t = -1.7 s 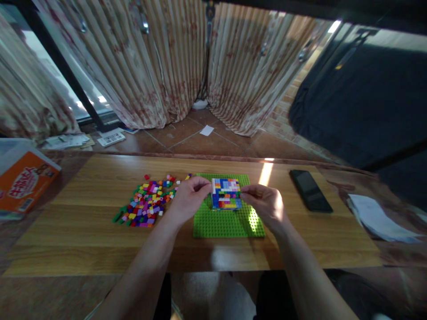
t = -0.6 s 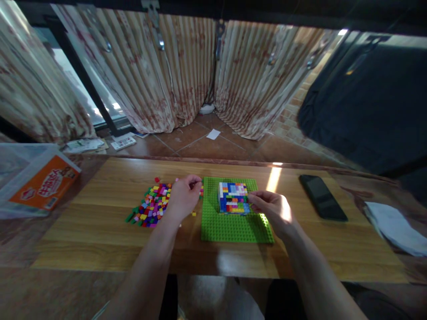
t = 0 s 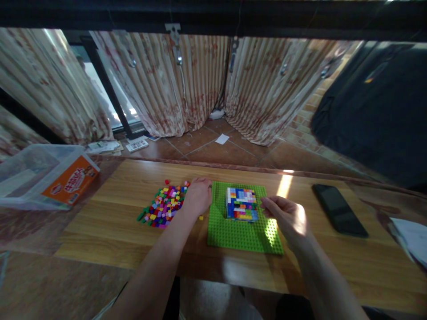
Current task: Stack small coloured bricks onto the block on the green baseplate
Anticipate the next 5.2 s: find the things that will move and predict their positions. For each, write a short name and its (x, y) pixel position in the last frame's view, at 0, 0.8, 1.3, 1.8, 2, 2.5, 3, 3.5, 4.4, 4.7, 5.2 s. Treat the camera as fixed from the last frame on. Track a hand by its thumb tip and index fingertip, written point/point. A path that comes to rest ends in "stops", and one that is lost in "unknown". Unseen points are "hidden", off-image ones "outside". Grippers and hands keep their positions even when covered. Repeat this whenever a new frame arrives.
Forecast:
small green brick: hidden (213, 185) (246, 202) (251, 204) (251, 203) (264, 205) (257, 207) stops
left hand: (209, 188)/(213, 189) (213, 189)/(217, 186) (243, 204)/(248, 188) (250, 207)/(255, 189) (251, 208)/(255, 190) (228, 191)/(230, 182) (229, 193)/(230, 184) (230, 195)/(231, 188) (206, 200)/(211, 194) (205, 201)/(210, 204) (206, 195)/(213, 195)
right hand: (261, 199)/(262, 203) (262, 198)/(259, 199) (247, 206)/(242, 203) (253, 204)/(249, 204) (254, 203)/(248, 204) (264, 205)/(263, 208) (258, 207)/(257, 207) (257, 207)/(257, 209) (261, 199)/(260, 205) (258, 199)/(258, 205) (259, 198)/(258, 202)

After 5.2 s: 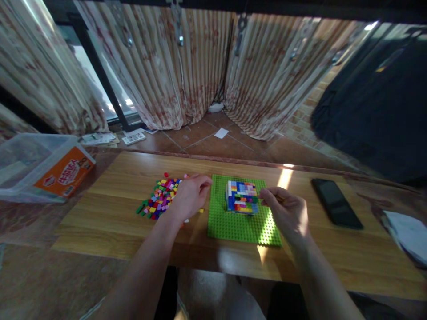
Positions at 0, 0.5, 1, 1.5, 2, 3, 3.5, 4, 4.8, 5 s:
small red-orange brick: (210, 185) (239, 195) (243, 197) (237, 203) (237, 205) (236, 204) (236, 204) (236, 204) hidden hidden
small yellow brick: (202, 211) (202, 211) (202, 211) (202, 211) (202, 211) (202, 211) (207, 204) (234, 197) (243, 197) (246, 197)
left hand: (207, 188)/(213, 188) (237, 198)/(243, 187) (227, 193)/(231, 186) (224, 193)/(228, 189) (228, 196)/(232, 194) (195, 207)/(202, 207) (204, 205)/(207, 209) (233, 199)/(241, 196) (233, 197)/(241, 184) (227, 193)/(233, 186)
right hand: (261, 191)/(259, 196) (242, 199)/(239, 196) (246, 199)/(244, 198) (238, 200)/(238, 200) (238, 201)/(238, 203) (249, 195)/(247, 195) (250, 193)/(248, 194) (246, 197)/(242, 194) (247, 200)/(242, 197) (249, 200)/(245, 198)

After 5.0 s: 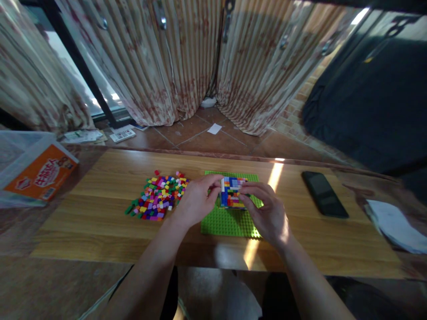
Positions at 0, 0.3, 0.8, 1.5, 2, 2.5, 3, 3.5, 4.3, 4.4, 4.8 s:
small yellow brick: hidden hidden hidden (191, 206) (192, 206) (203, 194) (224, 193) (239, 187) (227, 199) stops
left hand: (219, 189)/(226, 182) (217, 191)/(224, 185) (218, 194)/(225, 190) (185, 195)/(194, 193) (186, 205)/(194, 208) (201, 196)/(204, 199) (222, 196)/(226, 195) (213, 188)/(216, 186) (213, 193)/(218, 192) stops
right hand: (241, 195)/(238, 194) (234, 198)/(233, 197) (234, 197)/(236, 197) (238, 196)/(239, 191) (238, 195)/(238, 191) (237, 194)/(234, 190) (227, 196)/(222, 193) (241, 191)/(235, 188) (229, 199)/(229, 201) stops

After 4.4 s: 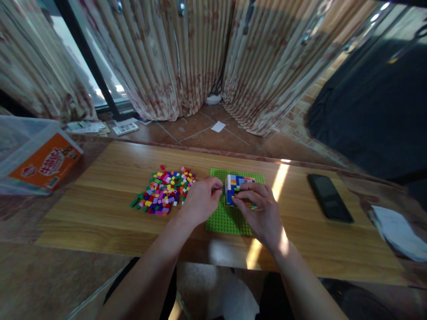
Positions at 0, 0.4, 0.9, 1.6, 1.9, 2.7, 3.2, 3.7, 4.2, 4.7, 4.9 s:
small magenta brick: hidden hidden hidden (232, 190) (236, 190) (237, 196) (239, 195) (241, 195) (241, 195) hidden hidden
small orange brick: hidden hidden hidden hidden hidden hidden hidden hidden (206, 193) (222, 188) (235, 190)
left hand: (219, 191)/(224, 189) (221, 192)/(226, 191) (224, 195)/(230, 194) (231, 192)/(236, 184) (234, 193)/(239, 184) (230, 192)/(230, 187) (233, 195)/(231, 185) (226, 186)/(222, 180) (200, 195)/(205, 194) (222, 192)/(225, 193) (234, 194)/(237, 191)
right hand: (235, 197)/(235, 199) (236, 197)/(235, 200) (237, 196)/(234, 200) (236, 194)/(234, 191) (240, 193)/(237, 192) (238, 198)/(237, 198) (238, 197)/(237, 198) (251, 190)/(249, 191) (248, 192)/(246, 193) (244, 194)/(240, 194) (238, 198)/(234, 194)

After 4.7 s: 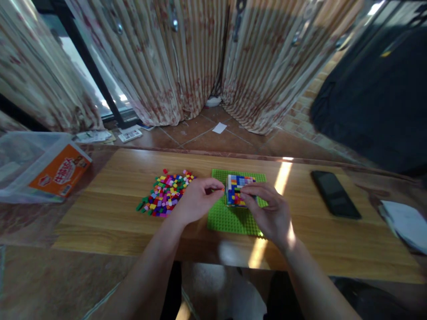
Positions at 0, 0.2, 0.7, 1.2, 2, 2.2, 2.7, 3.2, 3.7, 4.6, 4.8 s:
small orange brick: (223, 188) (235, 190) (239, 190) (248, 192) (242, 195) (243, 194) hidden hidden hidden hidden hidden
small yellow brick: hidden hidden hidden hidden hidden hidden hidden hidden hidden (229, 186) (238, 186)
left hand: (223, 193)/(226, 194) (235, 194)/(237, 192) (240, 192)/(241, 200) (227, 186)/(229, 194) (237, 195)/(231, 185) (238, 196)/(230, 183) (239, 197)/(230, 185) (210, 184)/(212, 179) (170, 189)/(179, 187) (230, 190)/(231, 191) (232, 189)/(234, 190)
right hand: (244, 194)/(241, 194) (239, 198)/(234, 194) (241, 197)/(236, 195) (250, 195)/(248, 193) (242, 197)/(242, 198) (242, 198)/(242, 199) (243, 198)/(243, 200) (240, 196)/(239, 195) (222, 200)/(219, 202) (235, 191)/(229, 190) (244, 189)/(238, 187)

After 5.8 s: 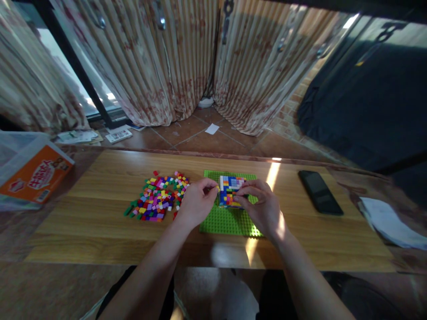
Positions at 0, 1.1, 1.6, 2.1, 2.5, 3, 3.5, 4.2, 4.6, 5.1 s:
small yellow brick: hidden (223, 186) (240, 191) (237, 195) (237, 195) (236, 194) (236, 194) hidden hidden hidden
left hand: (217, 190)/(220, 192) (223, 190)/(225, 186) (222, 188)/(225, 187) (219, 190)/(224, 190) (219, 191)/(223, 191) (218, 191)/(221, 191) (219, 192)/(222, 192) (214, 189)/(217, 189) (172, 171)/(176, 168) (174, 175)/(177, 173)
right hand: (236, 195)/(236, 197) (236, 194)/(234, 191) (243, 195)/(241, 191) (239, 196)/(240, 196) (238, 197)/(240, 197) (237, 195)/(238, 195) (238, 195)/(239, 193) (244, 186)/(242, 184) (187, 206)/(181, 205) (179, 202)/(178, 203)

